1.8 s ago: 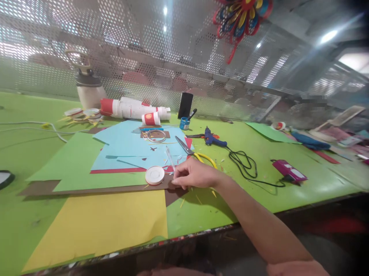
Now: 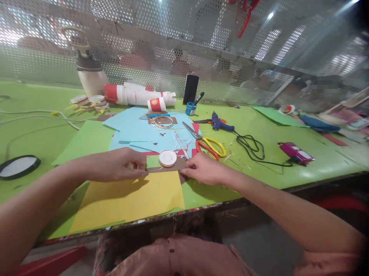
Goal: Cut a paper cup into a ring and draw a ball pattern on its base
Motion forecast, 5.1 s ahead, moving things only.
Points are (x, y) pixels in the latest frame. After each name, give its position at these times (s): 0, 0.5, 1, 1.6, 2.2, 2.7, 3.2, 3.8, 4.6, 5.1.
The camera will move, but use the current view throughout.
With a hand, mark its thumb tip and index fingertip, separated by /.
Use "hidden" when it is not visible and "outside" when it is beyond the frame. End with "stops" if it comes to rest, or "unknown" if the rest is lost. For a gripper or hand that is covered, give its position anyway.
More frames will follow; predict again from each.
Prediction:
silver-white pen: (182, 145) (182, 145) (182, 147) (202, 128) (193, 139) (192, 143) stops
left hand: (148, 174)/(138, 180) (161, 161)/(155, 153) (168, 167)/(169, 150) (169, 165)/(167, 156) stops
right hand: (183, 173)/(196, 179) (191, 139)/(193, 143) (187, 143)/(177, 143) (195, 129)/(193, 128) (182, 142)/(182, 148) (176, 147)/(180, 153) (175, 149)/(180, 154) stops

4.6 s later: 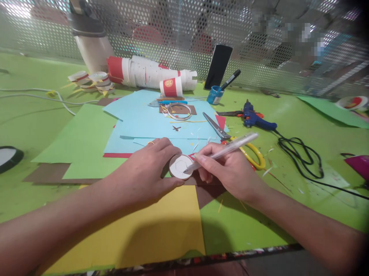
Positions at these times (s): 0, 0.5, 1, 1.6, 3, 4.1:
silver-white pen: (221, 153) (221, 154) (221, 153) (220, 155) (221, 154) (225, 145)
right hand: (195, 156)/(201, 166) (194, 158)/(199, 169) (193, 157)/(198, 167) (194, 160)/(198, 171) (194, 157)/(199, 168) (203, 144)/(204, 153)

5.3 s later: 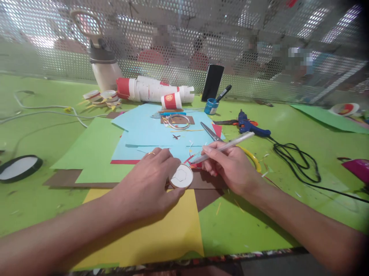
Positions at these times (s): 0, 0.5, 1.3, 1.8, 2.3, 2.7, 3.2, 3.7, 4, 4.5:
silver-white pen: (221, 149) (221, 150) (220, 150) (219, 153) (217, 156) (215, 158) stops
left hand: (180, 182)/(178, 180) (166, 174)/(180, 146) (167, 182)/(186, 153) (181, 183)/(182, 147) (179, 179)/(182, 146) stops
right hand: (203, 147)/(205, 157) (202, 150)/(204, 160) (202, 150)/(204, 160) (199, 155)/(201, 163) (195, 160)/(198, 167) (192, 163)/(196, 169) stops

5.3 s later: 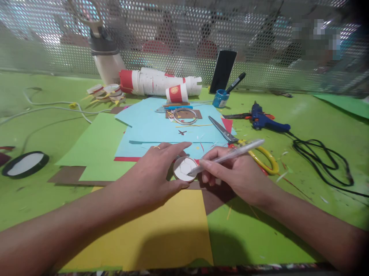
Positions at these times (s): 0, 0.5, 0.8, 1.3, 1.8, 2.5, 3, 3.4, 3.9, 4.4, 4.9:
left hand: (185, 177)/(190, 145) (184, 177)/(189, 145) (185, 177)/(190, 146) (184, 177)/(190, 146) (184, 179)/(189, 145) (183, 179)/(190, 146) (183, 178)/(191, 146) (182, 178)/(193, 145) (183, 177)/(195, 147) stops

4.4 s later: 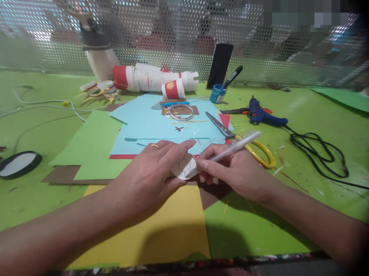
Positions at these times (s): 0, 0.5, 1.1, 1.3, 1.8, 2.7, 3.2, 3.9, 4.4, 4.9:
white round paper cup base: (185, 167) (184, 167) (184, 166) (182, 166) (183, 166) (178, 167) stops
silver-white pen: (224, 155) (223, 155) (224, 155) (229, 147) (231, 141) (229, 144) (227, 150) (222, 154) stops
left hand: (184, 174)/(194, 144) (184, 174)/(193, 144) (182, 174)/(192, 143) (181, 174)/(189, 142) (186, 183)/(188, 141) (173, 177)/(188, 139) (182, 175)/(186, 138) (182, 180)/(189, 139) (181, 177)/(186, 140) (180, 177)/(186, 141)
right hand: (196, 161)/(201, 168) (195, 165)/(201, 170) (197, 161)/(202, 168) (202, 150)/(207, 158) (206, 142)/(210, 151) (206, 147)/(210, 155) (202, 155)/(201, 159) (196, 158)/(198, 166) stops

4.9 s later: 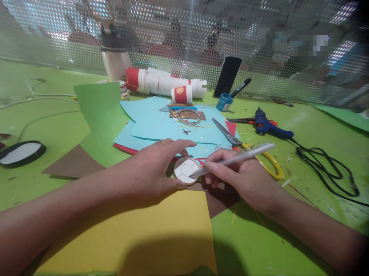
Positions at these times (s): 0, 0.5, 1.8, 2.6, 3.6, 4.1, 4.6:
left hand: (186, 181)/(194, 144) (188, 181)/(194, 146) (188, 181)/(194, 148) (189, 180)/(195, 148) (189, 181)/(194, 149) (192, 182)/(197, 149) (189, 180)/(201, 152)

